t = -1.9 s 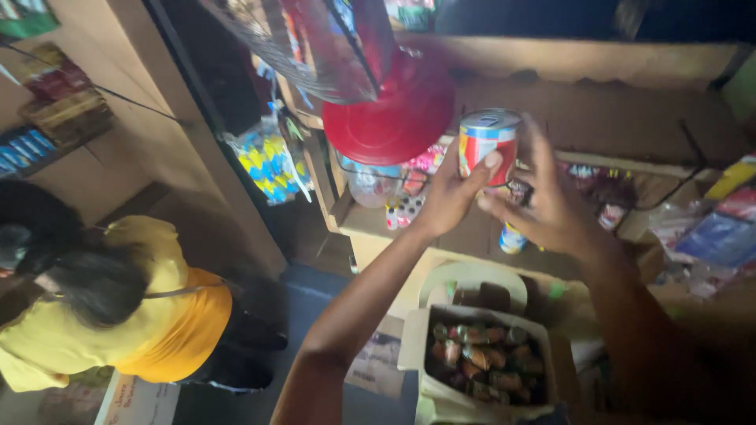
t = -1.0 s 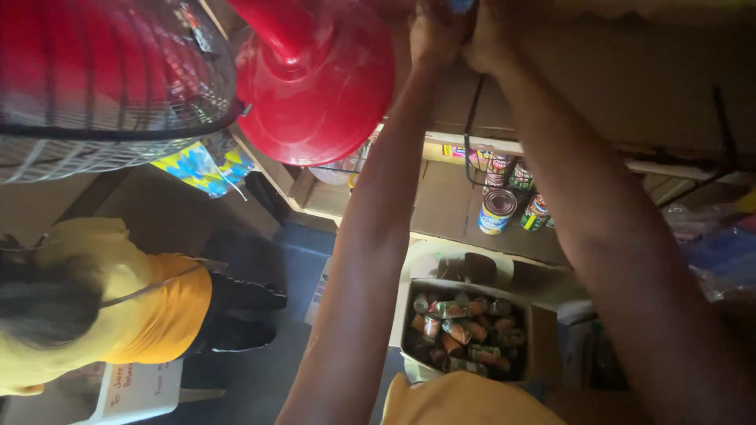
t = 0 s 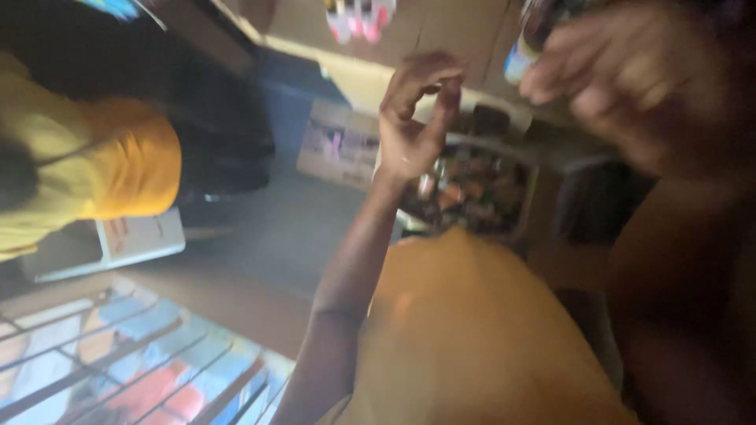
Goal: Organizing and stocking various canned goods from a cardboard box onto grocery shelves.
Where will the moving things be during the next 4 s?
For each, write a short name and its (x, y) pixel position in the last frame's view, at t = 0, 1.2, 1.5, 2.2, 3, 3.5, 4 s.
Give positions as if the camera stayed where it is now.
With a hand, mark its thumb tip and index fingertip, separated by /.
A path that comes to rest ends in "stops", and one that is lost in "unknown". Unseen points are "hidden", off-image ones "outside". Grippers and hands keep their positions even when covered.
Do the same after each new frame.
red and blue labeled can: hidden (430, 182) (430, 191) (443, 172) (645, 28) hidden outside
left hand: (446, 92)/(451, 70) (425, 193)/(421, 186) (425, 202)/(423, 190) (442, 192)/(432, 158) (597, 53)/outside unknown
right hand: (550, 104)/(536, 88) (427, 176)/(432, 164) (426, 199)/(430, 191) (436, 183)/(449, 154) unknown

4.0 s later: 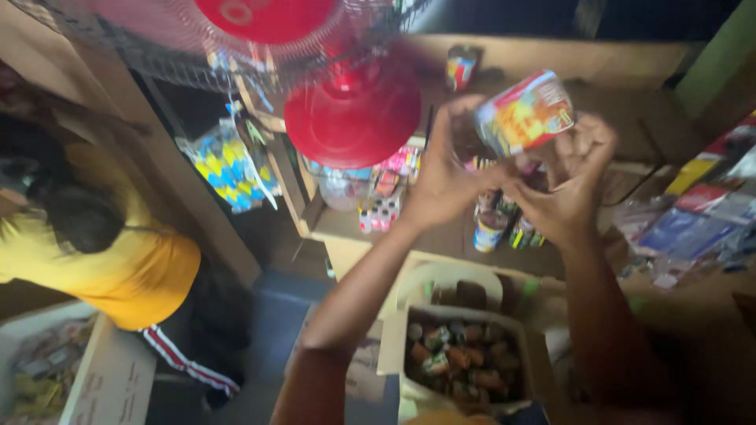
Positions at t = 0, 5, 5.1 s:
left hand: (515, 171)/(484, 102) (491, 159)/(492, 159) (481, 197)/(478, 184)
right hand: (502, 178)/(577, 124) (479, 146)/(479, 143) (473, 204)/(474, 202)

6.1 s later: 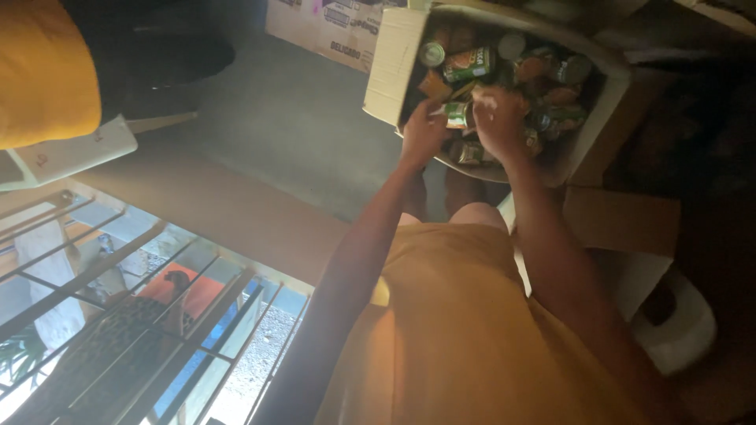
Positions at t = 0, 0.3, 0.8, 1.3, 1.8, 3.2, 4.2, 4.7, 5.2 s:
left hand: (445, 116)/(437, 99) (452, 83)/(442, 62) (443, 88)/(432, 63) (434, 104)/(431, 89) (432, 83)/(423, 71) unknown
right hand: (475, 105)/(481, 95) (459, 75)/(468, 43) (434, 45)/(447, 32) (422, 72)/(431, 42) (435, 61)/(449, 59) unknown

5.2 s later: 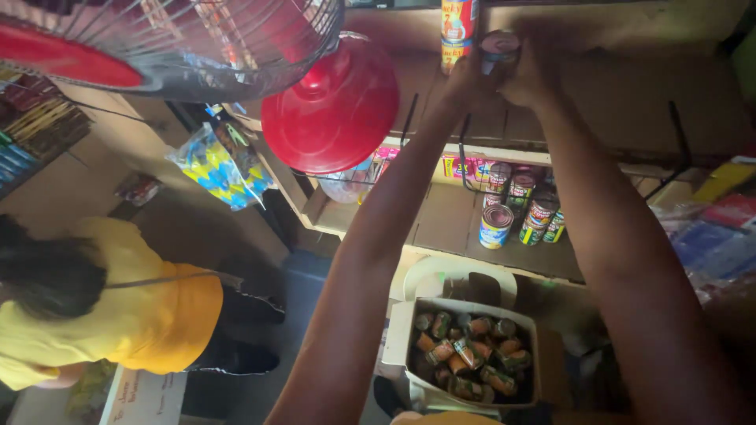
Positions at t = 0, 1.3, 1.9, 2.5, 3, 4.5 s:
left hand: (504, 66)/(485, 45) (464, 149)/(460, 155) (435, 396)/(433, 388) (417, 381)/(395, 368) (427, 399)/(409, 381) (433, 392)/(411, 369)
right hand: (497, 73)/(514, 39) (517, 167)/(520, 157) (463, 395)/(460, 388) (433, 366)/(429, 361) (397, 369)/(404, 347) (486, 376)/(490, 371)

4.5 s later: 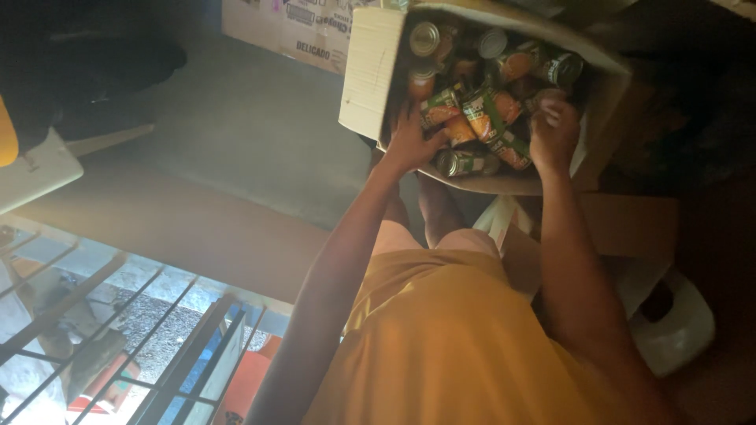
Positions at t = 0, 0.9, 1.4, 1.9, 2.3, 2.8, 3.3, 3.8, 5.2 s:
left hand: (447, 135)/(415, 94) (438, 135)/(423, 91) (437, 141)/(450, 112) (433, 140)/(430, 91) (428, 140)/(426, 96) (603, 295)/(603, 114) unknown
right hand: (536, 109)/(546, 99) (468, 76)/(465, 63) (466, 146)/(454, 130) (458, 143)/(446, 119) (457, 145)/(442, 117) (620, 162)/(607, 95) unknown

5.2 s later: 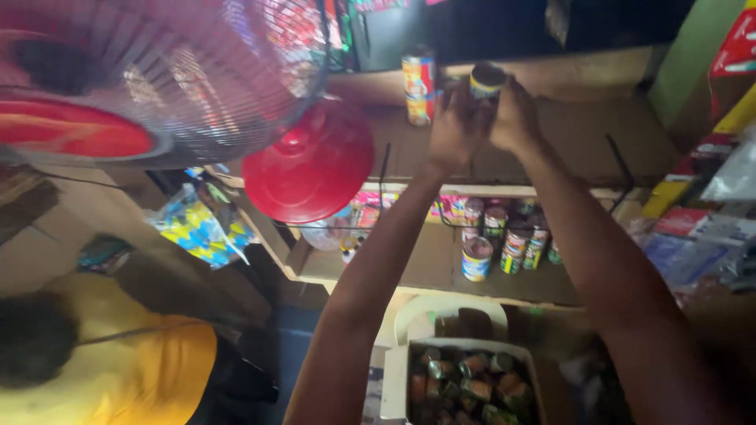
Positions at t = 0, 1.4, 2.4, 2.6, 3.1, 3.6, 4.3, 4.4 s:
green and orange labeled can: hidden hidden hidden hidden hidden outside (451, 357) (441, 336)
left hand: (485, 106)/(468, 77) (485, 158)/(474, 164) outside outside outside/(455, 418) outside (466, 369)/(440, 341) (456, 352)/(428, 314)

